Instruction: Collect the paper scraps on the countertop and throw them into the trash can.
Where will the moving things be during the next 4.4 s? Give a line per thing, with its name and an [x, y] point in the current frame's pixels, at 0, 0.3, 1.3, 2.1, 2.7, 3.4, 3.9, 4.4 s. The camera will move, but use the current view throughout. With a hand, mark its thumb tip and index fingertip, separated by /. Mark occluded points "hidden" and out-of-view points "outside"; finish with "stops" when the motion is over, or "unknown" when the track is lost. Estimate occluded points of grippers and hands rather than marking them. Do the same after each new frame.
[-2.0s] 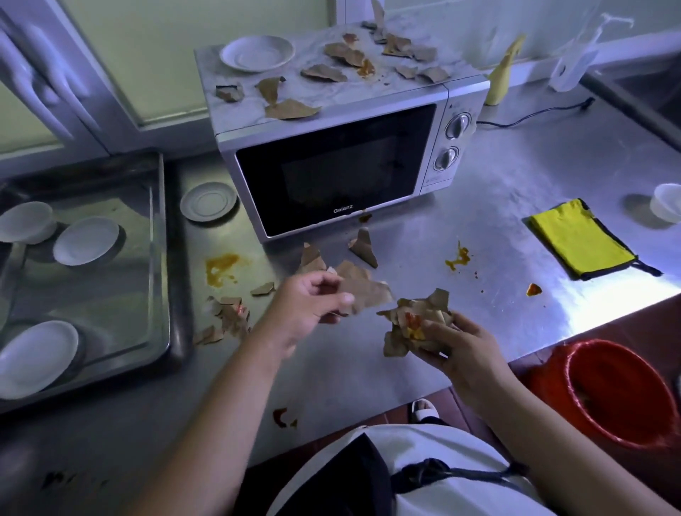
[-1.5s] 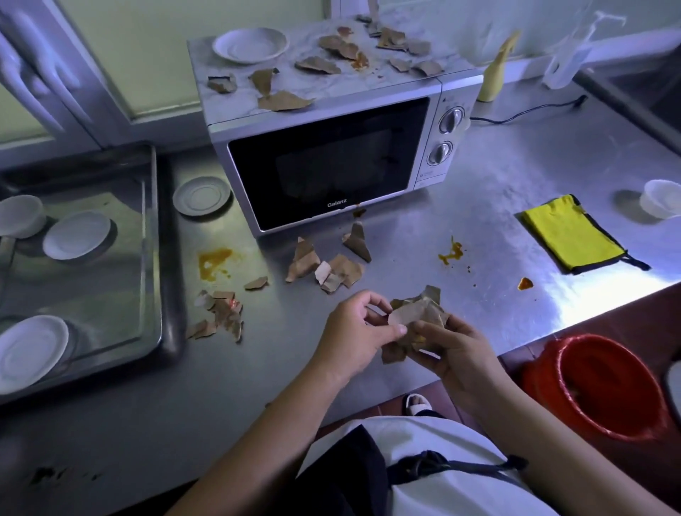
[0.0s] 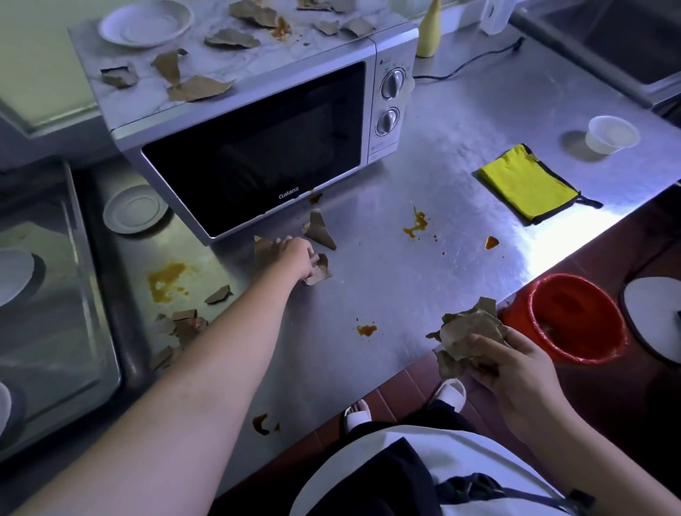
bunch of brown paper scraps: [466, 335] [446, 324] [438, 313] [486, 321] [488, 266] [401, 291] [350, 423] outside
folded brown paper scrap: [317, 270] [333, 278] hidden hidden hidden hidden hidden hidden
triangular brown paper scrap: [318, 230] [318, 230] [318, 230] [324, 232] [360, 243] hidden hidden hidden
left hand: [313, 271]/[315, 255] [328, 276]/[325, 271] [272, 272]/[268, 256] [320, 239]/[319, 236] [350, 241]/[343, 218] [396, 304]/[368, 290] [329, 444]/[318, 421] outside
right hand: [465, 340]/[467, 328] [447, 329]/[444, 310] [442, 316]/[445, 304] [488, 324]/[487, 318] [490, 268]/[487, 257] [415, 289]/[401, 281] [362, 409]/[342, 385] [263, 447]/[264, 446]

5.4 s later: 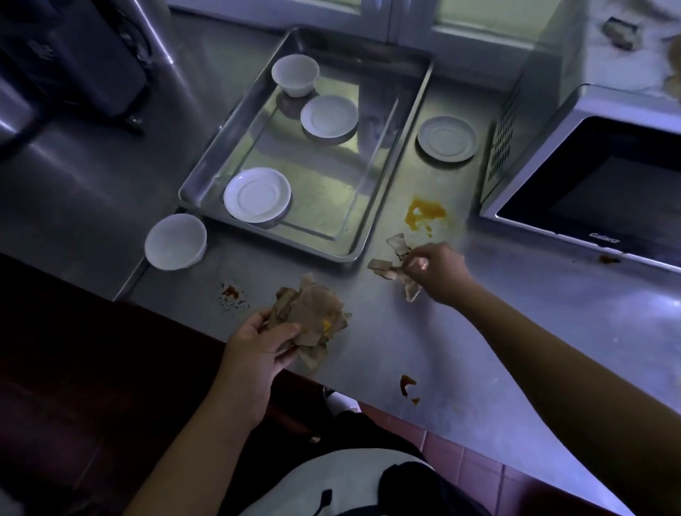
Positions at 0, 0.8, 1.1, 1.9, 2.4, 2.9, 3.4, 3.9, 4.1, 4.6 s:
bunch of brown paper scraps: [310, 317] [322, 264] [329, 267] [331, 276] [335, 280] [361, 299] [352, 306] [333, 295] [320, 296] [314, 304]
narrow brown paper scrap: [383, 268] [346, 264] [342, 257] hidden hidden hidden hidden hidden hidden hidden
red-stained paper scrap: [411, 281] [411, 281] [411, 281] [413, 276] [407, 279] [373, 284] [357, 285] hidden hidden hidden
left hand: [295, 326]/[292, 310] [309, 268]/[310, 253] [321, 279]/[335, 263] [321, 283]/[323, 271] [327, 287]/[327, 277] [357, 304]/[362, 297] [352, 300]/[359, 291] [320, 292]/[328, 283] [310, 290]/[318, 282] [304, 294]/[312, 284]
right hand: [408, 263]/[403, 268] [352, 262]/[352, 261] [346, 265]/[343, 254] [419, 272]/[430, 271] [419, 288]/[423, 278] [386, 296]/[384, 278] [370, 301]/[368, 285] [419, 259]/[423, 247] [432, 250]/[424, 250] [404, 245]/[408, 245]

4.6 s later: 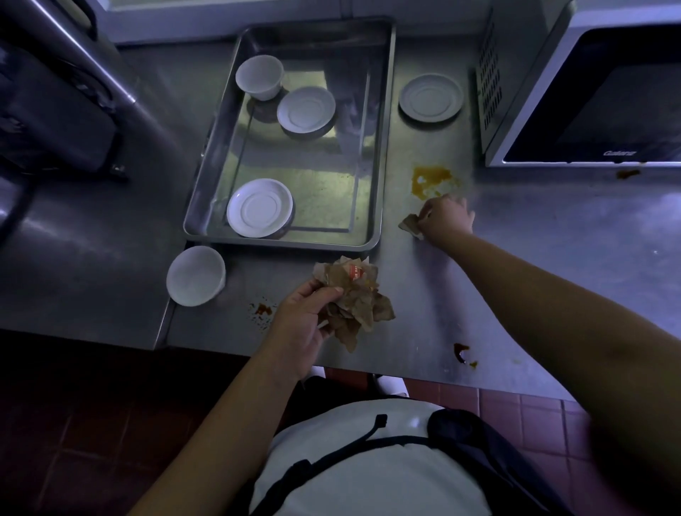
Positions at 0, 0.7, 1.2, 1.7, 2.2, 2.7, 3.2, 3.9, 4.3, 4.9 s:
bunch of brown paper scraps: [353, 298] [352, 304] [398, 305] [452, 310] [498, 285] outside outside outside outside outside
pale paper scrap: [411, 226] [426, 259] [427, 296] hidden hidden hidden hidden hidden hidden hidden
left hand: [341, 291]/[345, 279] [339, 298]/[343, 286] [390, 298]/[397, 292] [453, 303]/[459, 287] [488, 272]/[499, 252] [580, 134]/[602, 144] outside outside outside outside
right hand: [419, 217]/[421, 215] [422, 254]/[427, 250] [442, 295]/[438, 289] [471, 296]/[468, 286] [489, 296]/[497, 277] outside outside outside outside outside

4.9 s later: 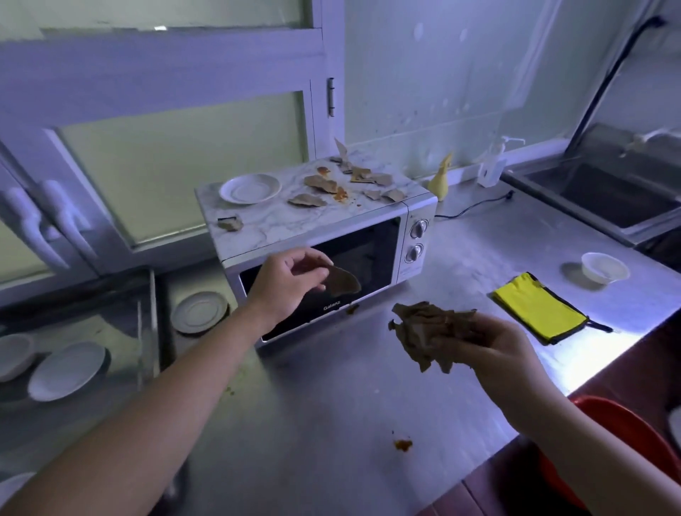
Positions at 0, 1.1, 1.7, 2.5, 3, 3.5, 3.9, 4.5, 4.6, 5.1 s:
bunch of brown paper scraps: [431, 334] [436, 369] [379, 344] [465, 265] [511, 254] [491, 238] [510, 271] [485, 266] [479, 253] [480, 224]
small curled paper scrap: [230, 223] [237, 227] [337, 317] hidden hidden hidden hidden hidden hidden hidden
squarish brown paper scrap: [395, 196] [395, 196] [395, 196] [395, 196] [395, 207] [469, 243] hidden hidden hidden hidden
left hand: [326, 273]/[332, 267] [264, 248]/[245, 229] [328, 317]/[338, 307] [406, 229]/[410, 217] [399, 210]/[405, 202] [465, 243]/[469, 234] [495, 265]/[492, 264] [471, 274]/[464, 253] [468, 261]/[459, 243] [397, 212]/[373, 188]
right hand: [433, 345]/[430, 333] [437, 372]/[441, 341] [385, 349]/[377, 332] [465, 263]/[462, 249] [515, 249]/[508, 245] [494, 239]/[494, 226] [504, 272]/[515, 265] [489, 266]/[480, 269] [479, 255]/[475, 255] [478, 228]/[477, 223]

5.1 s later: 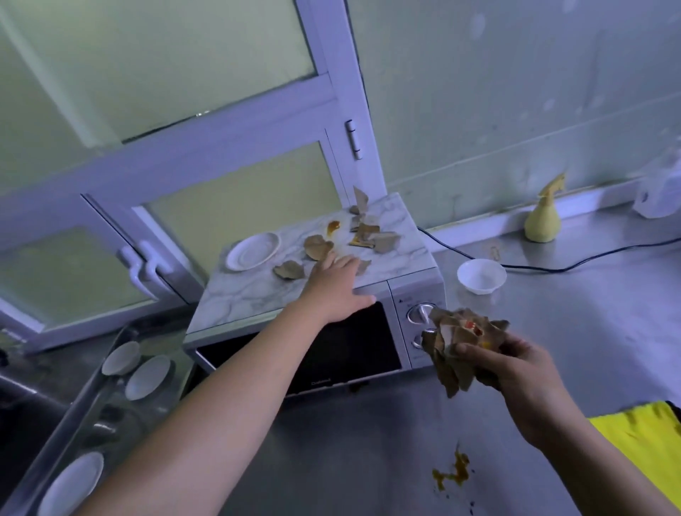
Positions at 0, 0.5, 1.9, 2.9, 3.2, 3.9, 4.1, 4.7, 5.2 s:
bunch of brown paper scraps: [462, 346] [420, 317] [363, 245] [360, 249] [362, 250] [369, 240] [377, 243] [288, 237] [278, 240]
small gray-brown paper scrap: [361, 266] [374, 291] hidden hidden hidden hidden hidden hidden hidden
oval brown paper scrap: [289, 270] [289, 270] [315, 247] [316, 262] [318, 256] hidden hidden hidden hidden
left hand: [374, 296]/[358, 260] [365, 291]/[365, 284] [314, 241]/[308, 232] [318, 254]/[321, 245] [321, 253]/[319, 245] [355, 230]/[359, 234] [371, 251]/[372, 237] [286, 241]/[291, 229] [279, 244]/[282, 232]
right hand: [456, 352]/[458, 342] [418, 330]/[410, 311] [360, 245]/[373, 218] [353, 254]/[357, 255] [357, 254]/[360, 257] [369, 238]/[377, 221] [370, 243]/[374, 236] [383, 234]/[389, 225] [380, 249]/[384, 241]

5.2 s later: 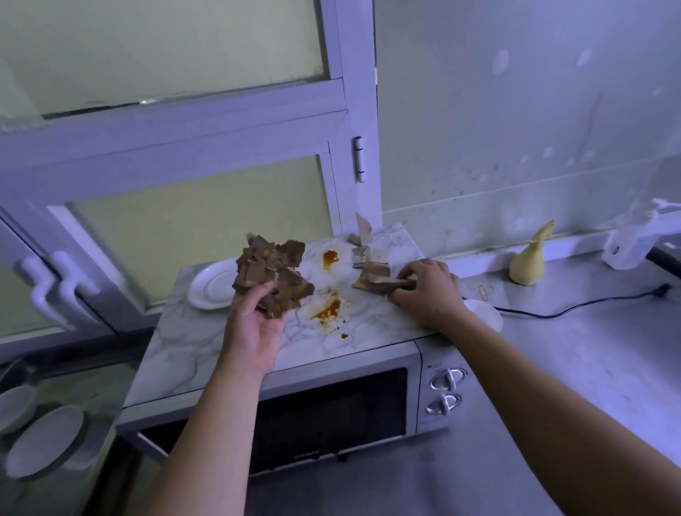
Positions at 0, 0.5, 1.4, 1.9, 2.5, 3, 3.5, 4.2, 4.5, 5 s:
bunch of brown paper scraps: [271, 275] [280, 274] [278, 272] [273, 276] [276, 275] [271, 269] [276, 270] [269, 271] [268, 274] [283, 287]
gray-brown paper scrap: [394, 284] [365, 269] [278, 270] hidden hidden hidden hidden hidden hidden hidden
yellow-patched paper scrap: [371, 277] [371, 277] [372, 277] [372, 277] [365, 259] [275, 273] [277, 267] [268, 273] [267, 273] [281, 283]
bent pointed paper scrap: [362, 231] [362, 231] [362, 231] [362, 231] [362, 231] [362, 231] [362, 231] [362, 231] [363, 229] [361, 294]
left hand: [274, 281]/[275, 264] [286, 283]/[284, 264] [270, 278]/[272, 266] [266, 276]/[272, 262] [268, 276]/[274, 263] [273, 274]/[276, 260] [274, 276]/[281, 265] [271, 283]/[268, 267] [273, 284]/[272, 268] [284, 297]/[278, 281]
right hand: [396, 294]/[398, 283] [374, 273]/[369, 275] [315, 248]/[317, 239] [368, 274]/[376, 250] [377, 250]/[376, 261] [274, 263]/[287, 261] [286, 261]/[303, 264] [363, 234]/[389, 216] [361, 241]/[364, 235] [357, 296]/[360, 304]

